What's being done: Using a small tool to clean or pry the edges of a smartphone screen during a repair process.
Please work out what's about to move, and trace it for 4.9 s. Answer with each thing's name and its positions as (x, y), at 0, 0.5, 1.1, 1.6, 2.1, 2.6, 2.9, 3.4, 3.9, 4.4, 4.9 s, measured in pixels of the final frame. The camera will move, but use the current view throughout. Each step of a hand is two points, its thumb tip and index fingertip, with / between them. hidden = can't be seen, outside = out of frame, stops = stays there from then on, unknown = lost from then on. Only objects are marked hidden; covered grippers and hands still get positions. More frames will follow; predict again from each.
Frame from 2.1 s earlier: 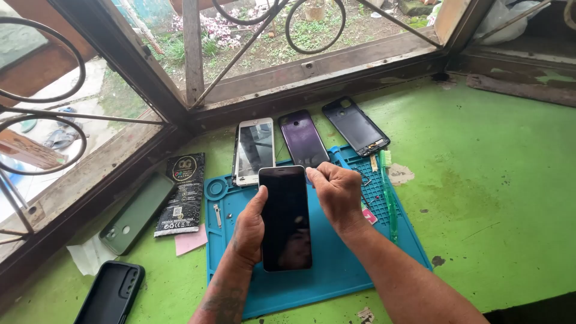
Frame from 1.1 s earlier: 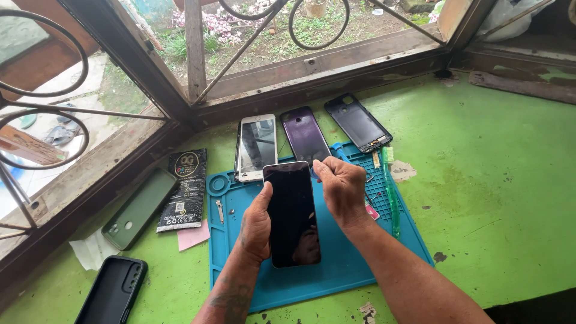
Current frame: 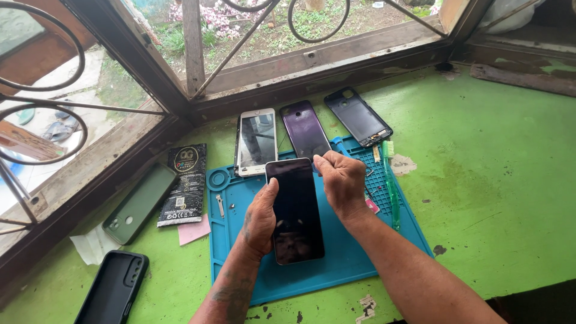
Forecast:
left hand: (285, 169)/(283, 173) (275, 175)/(285, 175) (274, 172)/(291, 180) (271, 170)/(289, 176) (265, 171)/(284, 173) (270, 170)/(291, 174) (269, 172)/(291, 175) (273, 173)/(291, 178) (272, 172)/(291, 180) (265, 170)/(289, 177) (259, 172)/(280, 176)
right hand: (319, 158)/(320, 176) (315, 161)/(321, 181) (315, 165)/(319, 180) (315, 164)/(317, 179) (317, 164)/(319, 179) (318, 159)/(319, 176) (318, 158)/(319, 175) (318, 161)/(319, 176) (315, 166)/(318, 180) (315, 165)/(316, 181) (311, 169)/(313, 185)

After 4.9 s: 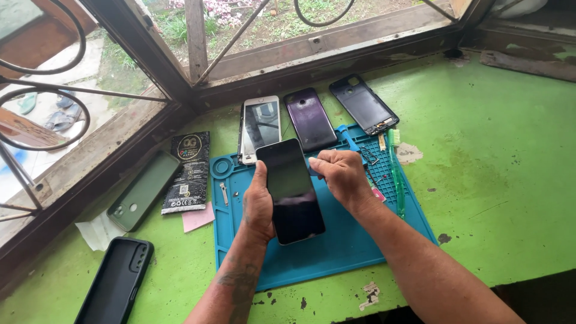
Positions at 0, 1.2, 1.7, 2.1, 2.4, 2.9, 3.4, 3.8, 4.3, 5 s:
black-screen smartphone with silver edge: (291, 191) (277, 185) (281, 184) (285, 184) (286, 183) (290, 181) (290, 180) (292, 184) (288, 186) (288, 186)
small round blue pry pick: (313, 169) (308, 174) (327, 160) (319, 177) stops
thin black pry tool: hidden hidden (342, 176) (342, 176) (342, 176) (336, 165) (329, 165) (316, 140) (303, 152) (312, 155)
left hand: (261, 160)/(283, 165) (249, 156)/(275, 157) (249, 160)/(269, 159) (250, 165)/(266, 165) (252, 164)/(265, 163) (260, 161)/(275, 160) (259, 161)/(272, 157) (261, 161)/(276, 162) (271, 156)/(284, 152) (287, 161)/(284, 157)
right hand: (314, 158)/(316, 174) (314, 169)/(314, 178) (335, 149)/(333, 155) (339, 157)/(333, 154) (350, 161)/(348, 158) (342, 170)/(346, 170) (334, 172)/(340, 166) (321, 148)/(318, 145) (315, 155)/(310, 153) (296, 155)/(298, 158)

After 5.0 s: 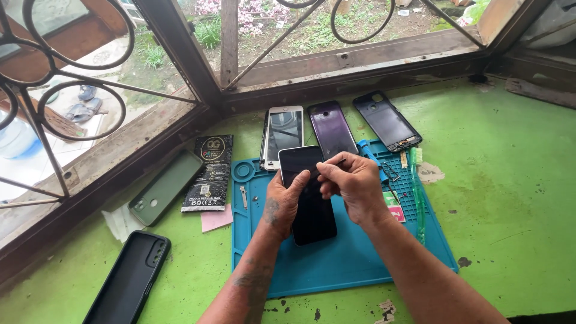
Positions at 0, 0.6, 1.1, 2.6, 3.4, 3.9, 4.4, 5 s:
thin black pry tool: (335, 167) (349, 148) (344, 153) (343, 150) stops
left hand: (309, 171)/(306, 166) (303, 163)/(307, 168) (303, 164)/(308, 168) (301, 165)/(309, 167) (298, 164)/(308, 168) (297, 164)/(310, 166) (294, 165)/(308, 167) (293, 166)/(308, 165)
right hand: (319, 165)/(320, 168) (346, 145)/(344, 136) (336, 150)/(336, 145) (336, 148)/(335, 143) (337, 145)/(337, 138) (336, 144)/(334, 139) (336, 147)/(333, 140) (336, 146)/(333, 144)

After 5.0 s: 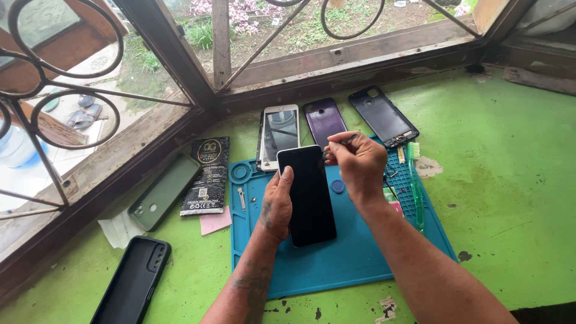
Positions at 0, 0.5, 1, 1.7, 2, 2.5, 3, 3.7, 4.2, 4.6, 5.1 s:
small round blue pry pick: (337, 186) (337, 186) (337, 186) (337, 186) (337, 186) (337, 186) (337, 186) (336, 167) (330, 158) (325, 168) (325, 167)
thin black pry tool: (342, 144) (343, 145) (343, 146) (343, 145) (326, 137) (318, 133) (326, 134) (323, 136) (329, 138) (333, 140) (333, 141)
left hand: (289, 165)/(305, 163) (282, 171)/(297, 169) (289, 164)/(310, 161) (289, 166)/(299, 154) (281, 166)/(283, 149) (275, 166)/(278, 148) (272, 164)/(276, 148) (276, 164)/(279, 145) (278, 166)/(274, 147) (285, 168)/(282, 146) (284, 167)/(281, 146)
right hand: (332, 143)/(329, 141) (331, 147)/(330, 143) (332, 150)/(332, 145) (332, 148)/(331, 143) (337, 150)/(330, 134) (351, 167)/(345, 167) (341, 188)/(341, 174) (335, 170)/(333, 167) (333, 156)/(331, 163) (328, 162)/(326, 171) (328, 162)/(327, 172)

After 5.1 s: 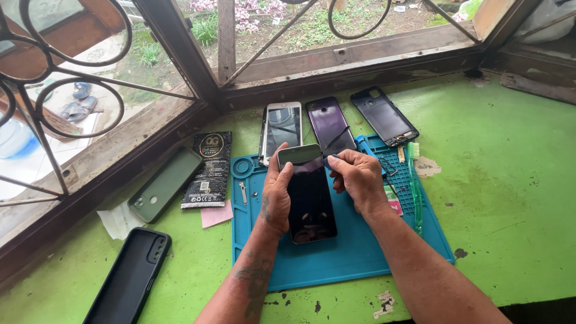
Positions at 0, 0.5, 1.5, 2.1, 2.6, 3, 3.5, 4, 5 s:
thin black pry tool: (336, 139) (332, 139) (330, 139) (326, 134) (330, 135) (325, 132) (321, 132) (326, 133) (321, 133)
left hand: (287, 163)/(284, 142) (301, 166)/(299, 156) (296, 163)/(295, 153) (292, 161)/(291, 151) (290, 160)/(294, 152) (282, 162)/(286, 157) (274, 167)/(277, 161) (282, 164)/(274, 162) (278, 163)/(270, 163)
right hand: (330, 159)/(329, 169) (332, 158)/(330, 173) (326, 172)/(328, 187) (323, 172)/(324, 187) (325, 174)/(328, 188) (328, 180)/(329, 194) (332, 192)/(335, 208) (332, 201)/(336, 217) (337, 202)/(339, 224)

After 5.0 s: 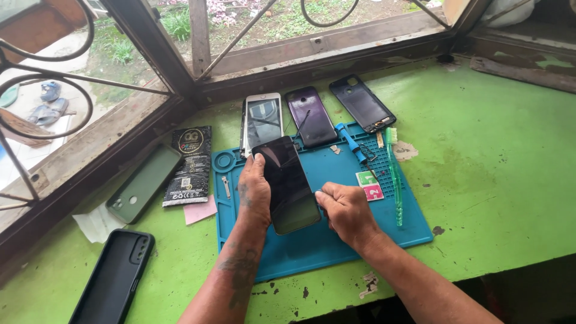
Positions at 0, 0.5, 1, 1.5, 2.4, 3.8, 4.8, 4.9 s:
thin black pry tool: (301, 124) (309, 118) (314, 120) (305, 123) (321, 133) (326, 138) (291, 116) (288, 112)
left hand: (260, 156)/(252, 157) (284, 163)/(283, 152) (274, 164)/(300, 156) (265, 162)/(298, 161) (266, 159)/(309, 166) (273, 161)/(309, 165) (270, 165)/(300, 158) (269, 164)/(299, 155)
right hand: (320, 191)/(322, 213) (322, 185)/(321, 204) (318, 188)/(322, 206) (313, 192)/(320, 210) (315, 204)/(322, 219) (320, 224)/(330, 233) (323, 187)/(320, 197) (323, 184)/(316, 191)

